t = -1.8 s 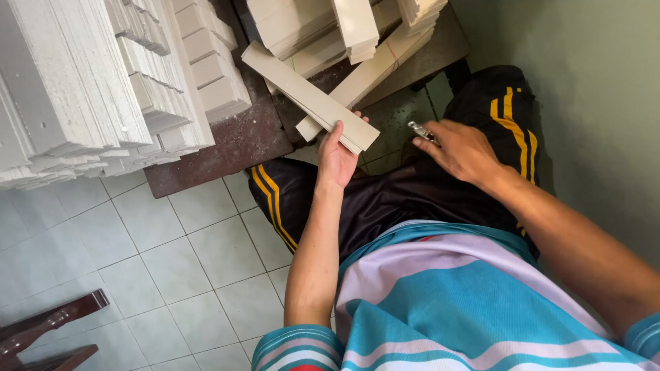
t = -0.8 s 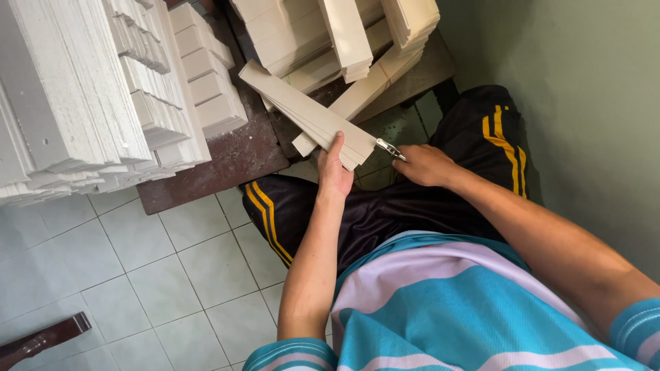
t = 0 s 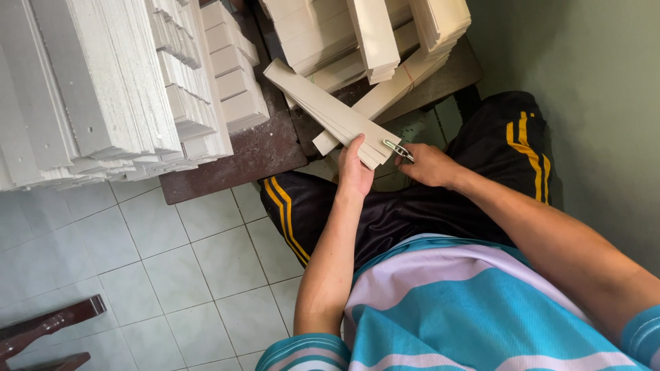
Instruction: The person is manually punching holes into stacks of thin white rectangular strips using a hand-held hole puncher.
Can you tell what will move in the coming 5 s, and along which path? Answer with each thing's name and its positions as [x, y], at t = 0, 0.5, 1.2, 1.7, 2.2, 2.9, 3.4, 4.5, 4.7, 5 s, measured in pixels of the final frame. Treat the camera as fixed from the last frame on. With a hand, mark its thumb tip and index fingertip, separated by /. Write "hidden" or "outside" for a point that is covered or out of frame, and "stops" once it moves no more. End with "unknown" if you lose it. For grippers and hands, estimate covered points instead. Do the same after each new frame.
right hand: [399, 169]/[399, 168] [403, 165]/[400, 164] [411, 162]/[425, 168] [411, 165]/[421, 173] [397, 163]/[409, 172] [406, 160]/[409, 158] [406, 160]/[417, 163] [392, 171]/[394, 170] [394, 170]/[392, 168] [398, 168]/[396, 165]

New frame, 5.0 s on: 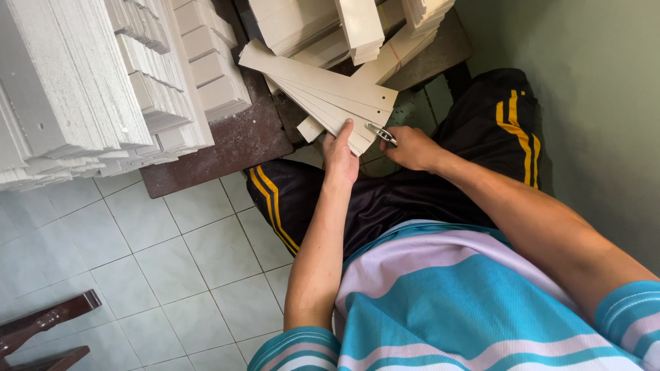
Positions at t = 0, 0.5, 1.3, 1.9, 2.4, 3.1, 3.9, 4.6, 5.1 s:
right hand: [386, 152]/[384, 149] [387, 146]/[393, 147] [392, 148]/[405, 157] [383, 150]/[391, 161] [378, 152]/[381, 155] [390, 140]/[399, 141] [376, 153]/[385, 164] [381, 155]/[377, 155] [387, 147]/[401, 151]

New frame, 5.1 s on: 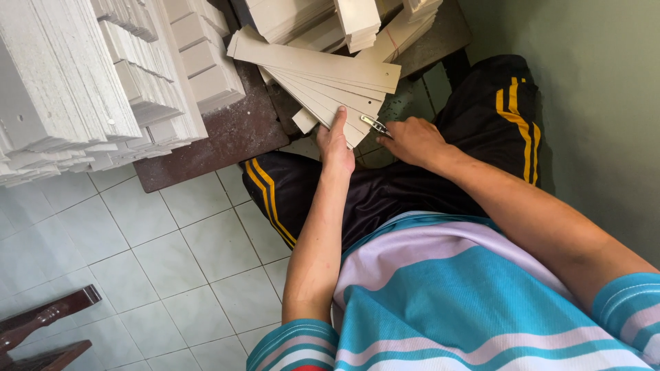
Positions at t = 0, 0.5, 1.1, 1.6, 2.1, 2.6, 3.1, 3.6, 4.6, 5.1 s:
left hand: [342, 113]/[335, 114] [329, 103]/[335, 101] [334, 117]/[329, 114] [336, 115]/[331, 115] [337, 113]/[332, 113] [342, 114]/[333, 113] [342, 111]/[333, 111] [337, 114]/[333, 113] [340, 112]/[335, 109] [343, 110]/[337, 109]
right hand: [384, 137]/[398, 142] [388, 137]/[399, 144] [384, 145]/[398, 154] [373, 142]/[385, 152] [373, 148]/[376, 150] [381, 144]/[383, 142] [381, 139]/[391, 144] [380, 148]/[388, 155] [376, 150]/[377, 150] [384, 135]/[396, 139]

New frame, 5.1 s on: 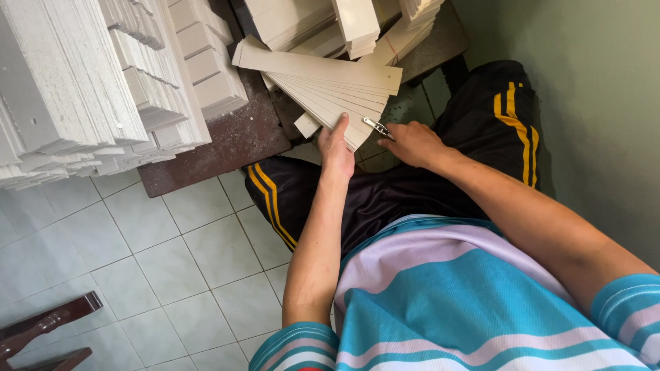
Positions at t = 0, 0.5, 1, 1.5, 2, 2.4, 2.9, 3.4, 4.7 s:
right hand: [385, 139]/[397, 143] [385, 144]/[402, 150] [383, 144]/[399, 153] [373, 148]/[381, 156] [377, 153]/[375, 154] [378, 148]/[382, 147] [382, 140]/[389, 144] [382, 143]/[397, 151] [377, 153]/[373, 154]

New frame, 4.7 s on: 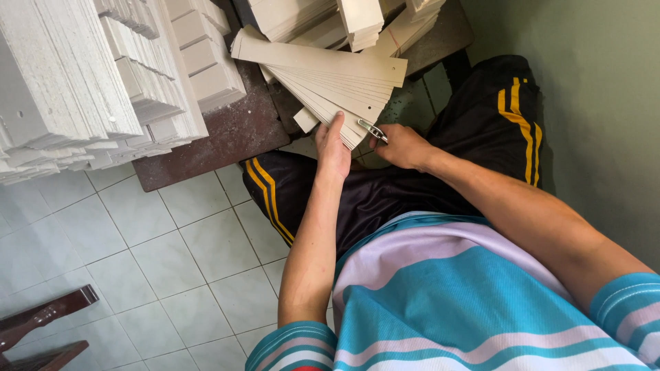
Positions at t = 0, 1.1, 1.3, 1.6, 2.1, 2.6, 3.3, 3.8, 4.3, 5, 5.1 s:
right hand: [377, 149]/[373, 150] [380, 136]/[394, 145] [382, 141]/[400, 145] [381, 139]/[396, 150] [369, 147]/[379, 156] [372, 150]/[370, 151] [379, 140]/[388, 141] [384, 136]/[401, 145] [378, 145]/[387, 156] [370, 147]/[375, 151] [370, 150]/[371, 151]

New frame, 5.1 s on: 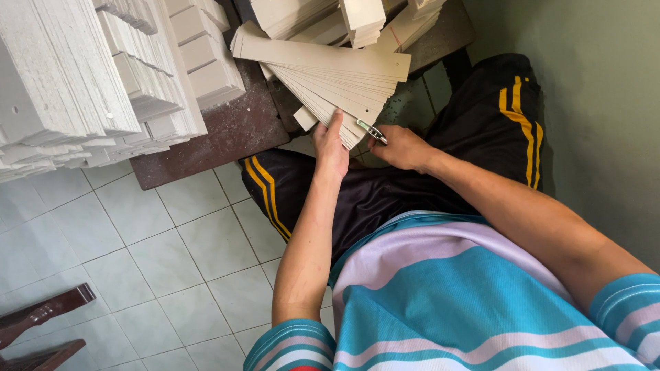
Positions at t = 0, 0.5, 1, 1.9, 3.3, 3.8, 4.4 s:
right hand: [371, 148]/[372, 149] [381, 139]/[386, 139] [379, 138]/[390, 145] [371, 140]/[386, 152] [382, 137]/[392, 143] [382, 139]/[397, 150] [371, 143]/[379, 149]

